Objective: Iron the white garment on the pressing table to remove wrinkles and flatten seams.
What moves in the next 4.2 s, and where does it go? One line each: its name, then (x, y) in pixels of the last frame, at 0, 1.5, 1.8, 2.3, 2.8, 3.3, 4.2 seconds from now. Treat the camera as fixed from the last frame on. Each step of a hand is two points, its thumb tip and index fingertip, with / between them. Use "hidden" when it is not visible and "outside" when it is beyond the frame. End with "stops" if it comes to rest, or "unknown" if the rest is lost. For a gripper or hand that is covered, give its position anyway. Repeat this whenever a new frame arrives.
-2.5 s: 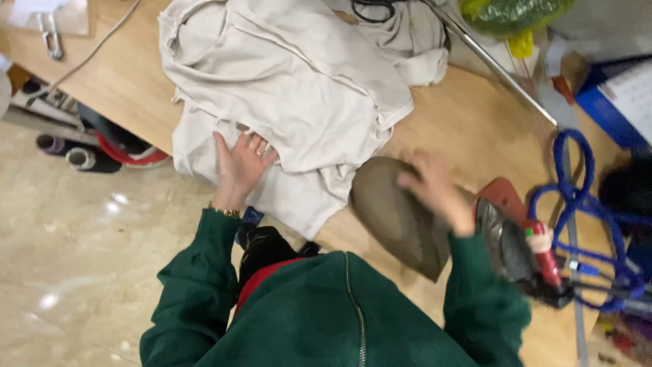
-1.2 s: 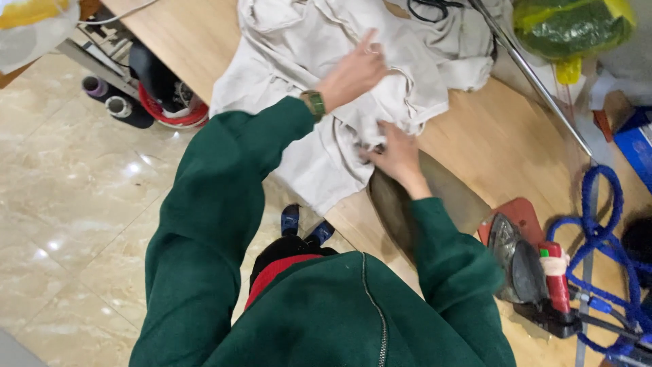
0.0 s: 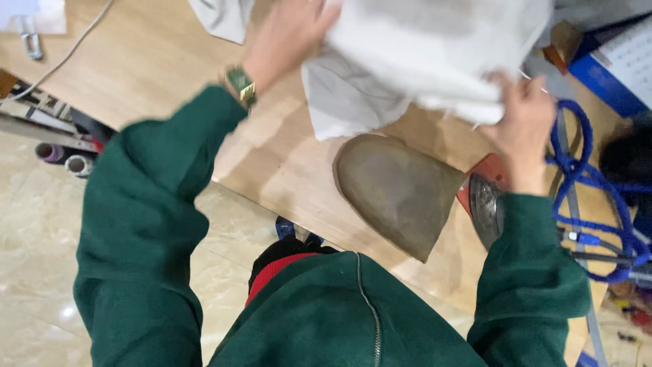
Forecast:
white garment: (407, 51) (375, 127) (372, 123) (356, 131) (363, 141) (364, 145) (364, 152)
right hand: (477, 113)/(503, 72) (419, 212)/(424, 187) (418, 125)/(428, 113) (421, 149)/(425, 146) (431, 123)/(434, 121) (402, 193)/(413, 179) (380, 196)/(388, 173)

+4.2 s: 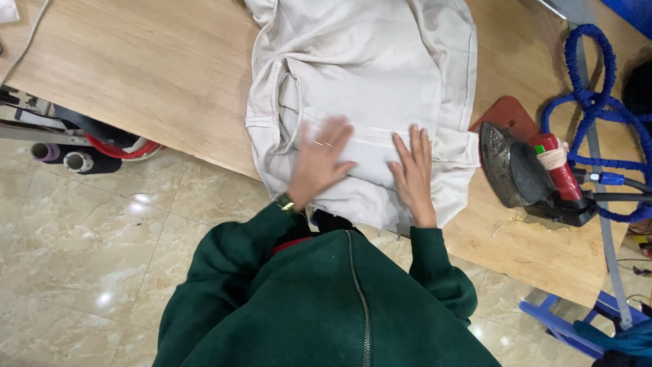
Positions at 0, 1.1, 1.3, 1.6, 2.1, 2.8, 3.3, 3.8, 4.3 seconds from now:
steam iron with red handle and blue hose: (528, 173) (528, 173) (528, 173) (528, 173) (528, 173) (545, 175) (471, 181) (432, 167) (442, 178)
left hand: (359, 164)/(352, 127) (369, 175)/(363, 142) (379, 170)/(370, 137) (411, 178)/(406, 142) (422, 178)/(423, 143) (418, 177)/(418, 142) (422, 183)/(405, 159) (362, 164)/(334, 143) (374, 169)/(358, 130)
right hand: (388, 160)/(394, 134) (394, 170)/(403, 147) (415, 163)/(420, 136) (447, 167)/(463, 146) (556, 214)/(598, 196) (565, 166)/(580, 151) (476, 177)/(504, 170) (431, 168)/(461, 156) (439, 176)/(467, 165)

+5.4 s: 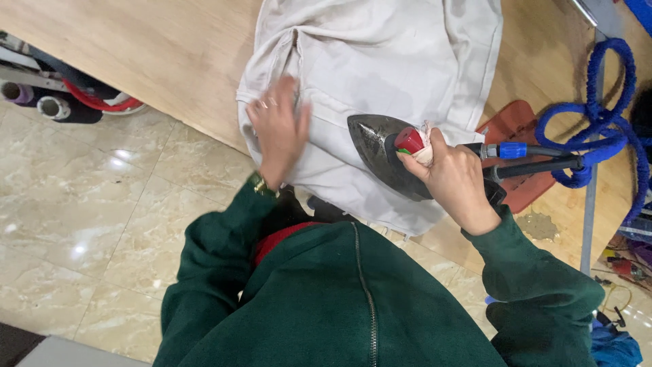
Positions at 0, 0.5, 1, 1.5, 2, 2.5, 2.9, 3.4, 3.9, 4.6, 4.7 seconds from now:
white garment: (372, 97) (372, 87) (375, 73) (376, 89) stops
steam iron with red handle and blue hose: (405, 155) (373, 139) (355, 126) (371, 130) (425, 171) (351, 128) (331, 124) (328, 113) (357, 151) (541, 207) (543, 197)
left hand: (313, 106)/(297, 83) (285, 77)/(280, 83) (285, 82)/(280, 81) (263, 87)/(254, 68) (333, 136)/(320, 97) (237, 117)/(217, 91) (214, 115)/(199, 94) (222, 129)/(208, 110) (259, 129)/(249, 109) (354, 147)/(341, 108) (348, 143)/(333, 105)
right hand: (402, 157)/(433, 134) (364, 140)/(398, 110) (343, 126)/(374, 99) (366, 128)/(397, 107) (425, 173)/(454, 157) (340, 129)/(371, 103) (321, 125)/(346, 92) (316, 112)/(342, 76) (366, 157)/(372, 124) (560, 196)/(577, 187) (559, 185)/(577, 174)

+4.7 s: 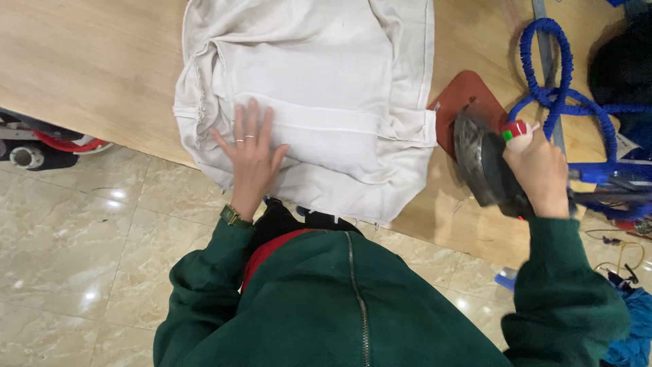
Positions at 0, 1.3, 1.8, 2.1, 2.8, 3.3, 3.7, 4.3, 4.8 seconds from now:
white garment: (308, 100) (281, 95) (231, 84) (238, 89) (241, 81) stops
steam iron with red handle and blue hose: (499, 163) (488, 130) (488, 130) (488, 130) (488, 130) (488, 130) (488, 130) (488, 127) (390, 124)
left hand: (292, 142)/(268, 107) (159, 85)/(151, 85) (257, 132)/(252, 101) (334, 173)/(342, 163) (311, 119)/(296, 75) (299, 128)/(282, 83) (313, 128)/(297, 88) (272, 116)/(245, 83) (232, 88)/(218, 84)
right hand: (512, 148)/(527, 135) (357, 16)/(362, 17) (351, 17)/(354, 17) (357, 52)/(362, 49) (343, 121)/(357, 84) (346, 128)/(363, 88) (352, 126)/(354, 94) (496, 107)/(514, 87) (388, 119)/(403, 98)

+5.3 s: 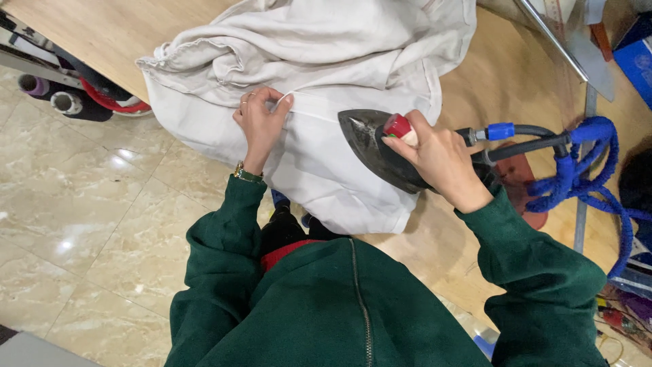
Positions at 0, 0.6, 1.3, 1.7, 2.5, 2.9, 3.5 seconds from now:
steam iron with red handle and blue hose: (395, 148) (367, 134) (434, 153) (471, 178) (540, 229) (524, 204) (507, 205)
left hand: (291, 98)/(283, 103) (280, 92)/(277, 95) (281, 96)/(277, 98) (281, 96)/(278, 98) (344, 155)/(335, 124) (301, 167)/(281, 140) (193, 155)/(209, 149)
right hand: (388, 140)/(408, 127) (364, 130)/(386, 114) (426, 149)/(448, 136) (459, 166)/(476, 157) (538, 197)/(554, 205) (533, 166)/(552, 169) (429, 103)/(439, 102)

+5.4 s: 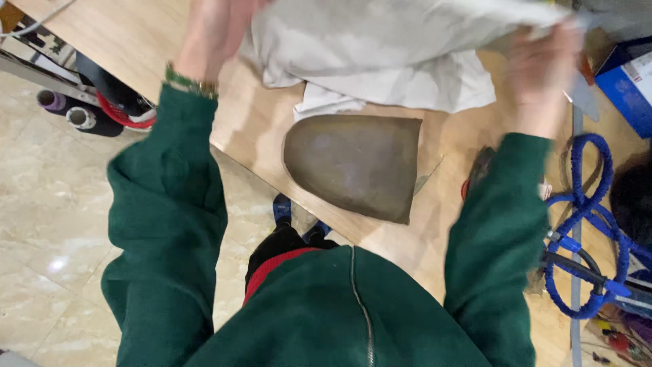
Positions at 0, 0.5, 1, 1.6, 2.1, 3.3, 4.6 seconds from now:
white garment: (377, 46) (396, 86) (391, 94) (395, 101) (395, 101) (378, 101) (370, 96)
steam iron with red handle and blue hose: (489, 178) (489, 178) (489, 178) (489, 178) (489, 178) (378, 184) (307, 180)
left hand: outside (300, 126)/(271, 104) (301, 145)/(268, 119) (339, 174)/(329, 142) (337, 193)/(332, 156) (295, 156)/(282, 143) (255, 141)/(248, 132)
right hand: (572, 28)/(554, 37) (476, 150)/(475, 156) (436, 151)/(435, 162) (418, 175)/(430, 161) (444, 186)/(476, 152) (395, 188)/(416, 173) (335, 184)/(357, 162)

